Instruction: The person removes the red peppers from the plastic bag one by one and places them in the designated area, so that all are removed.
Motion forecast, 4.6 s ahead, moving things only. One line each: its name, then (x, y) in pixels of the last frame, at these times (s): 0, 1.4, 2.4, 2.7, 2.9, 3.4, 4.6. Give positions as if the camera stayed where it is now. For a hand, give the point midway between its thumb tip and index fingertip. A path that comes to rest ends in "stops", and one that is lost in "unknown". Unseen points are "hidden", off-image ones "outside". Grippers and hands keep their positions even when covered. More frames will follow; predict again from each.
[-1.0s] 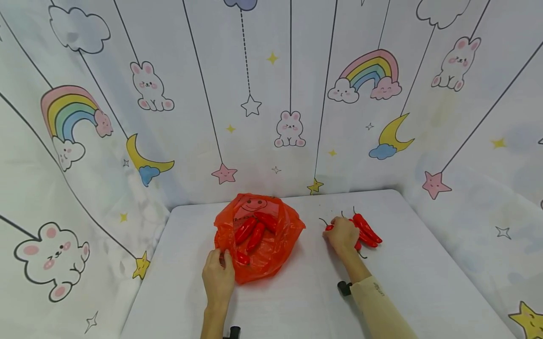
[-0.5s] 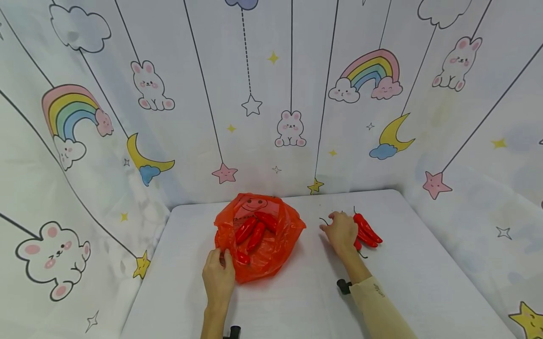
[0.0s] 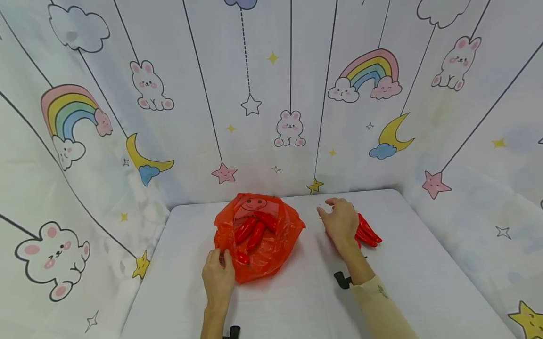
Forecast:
right hand: (325, 205) (284, 217) (256, 247) (254, 252) (252, 255) (247, 261) (244, 264)

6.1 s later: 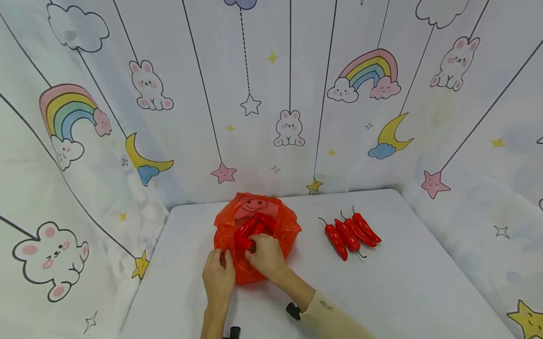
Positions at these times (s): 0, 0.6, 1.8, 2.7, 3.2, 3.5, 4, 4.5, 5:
red pepper: (244, 244) (248, 235) (259, 220) (282, 210) (294, 207) (302, 207) (311, 213) (317, 221) (323, 231)
right hand: (249, 245) (255, 238) (268, 225) (290, 216) (305, 214) (312, 215) (321, 220) (326, 228) (332, 237)

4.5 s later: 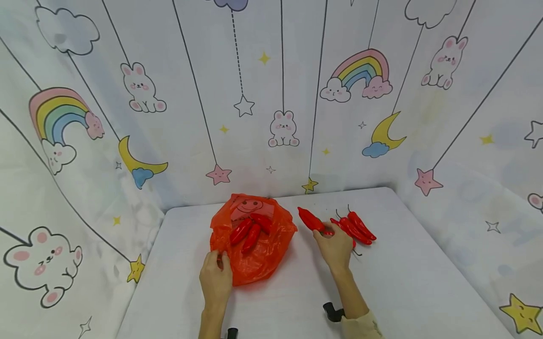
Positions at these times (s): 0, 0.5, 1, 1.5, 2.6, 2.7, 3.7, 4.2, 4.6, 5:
red pepper: (311, 220) (318, 230) (323, 235) (326, 237) (334, 239) stops
red pepper: (330, 239) (330, 239) (330, 239) (333, 233) (344, 234) stops
red pepper: (343, 234) (343, 234) (343, 234) (343, 231) (353, 231) stops
right hand: (321, 227) (327, 236) (332, 242) (334, 246) (351, 250) (353, 249) (346, 230) (326, 221) (307, 219) (288, 222)

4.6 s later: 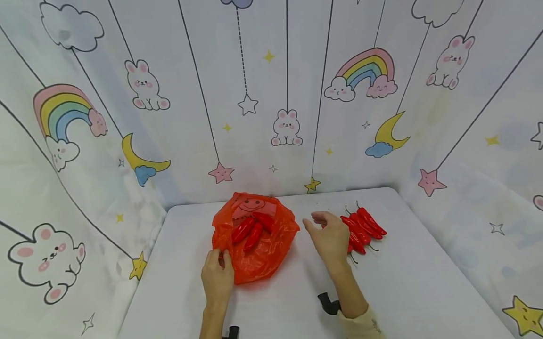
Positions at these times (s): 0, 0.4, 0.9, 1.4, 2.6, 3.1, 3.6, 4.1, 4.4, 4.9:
right hand: (310, 219) (291, 221) (270, 228) (259, 236) (256, 238) (255, 242) (254, 244) (257, 245) (258, 246) (258, 239)

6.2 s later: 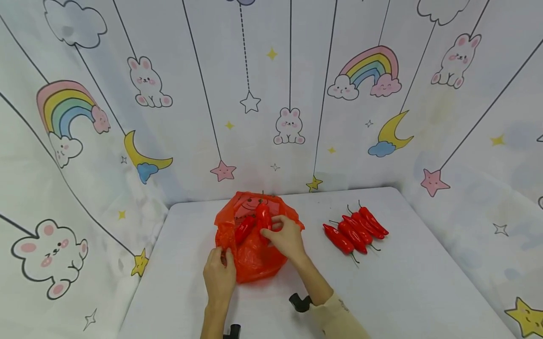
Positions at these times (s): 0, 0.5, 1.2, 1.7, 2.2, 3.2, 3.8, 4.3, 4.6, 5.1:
red pepper: (339, 240) (339, 240) (339, 240) (339, 240) (339, 240) (339, 240) (339, 240) (339, 240) (339, 240) (345, 230)
red pepper: (264, 219) (271, 213) (282, 209) (289, 207) (295, 209) (315, 223) (319, 233) (323, 240) (325, 241) (329, 238)
right hand: (267, 226) (274, 220) (286, 215) (292, 214) (298, 216) (319, 224) (323, 236) (328, 243) (330, 245) (333, 243)

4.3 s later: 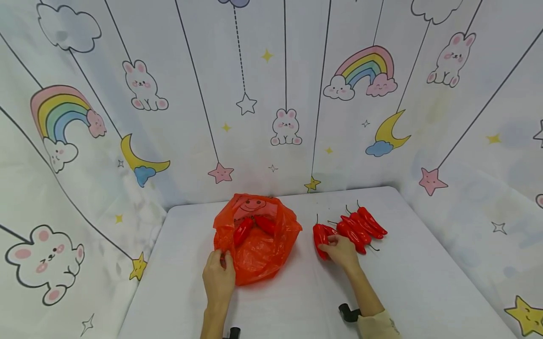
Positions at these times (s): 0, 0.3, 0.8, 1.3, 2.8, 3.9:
right hand: (326, 244) (328, 246) (332, 244) (335, 243) (339, 227) (315, 213)

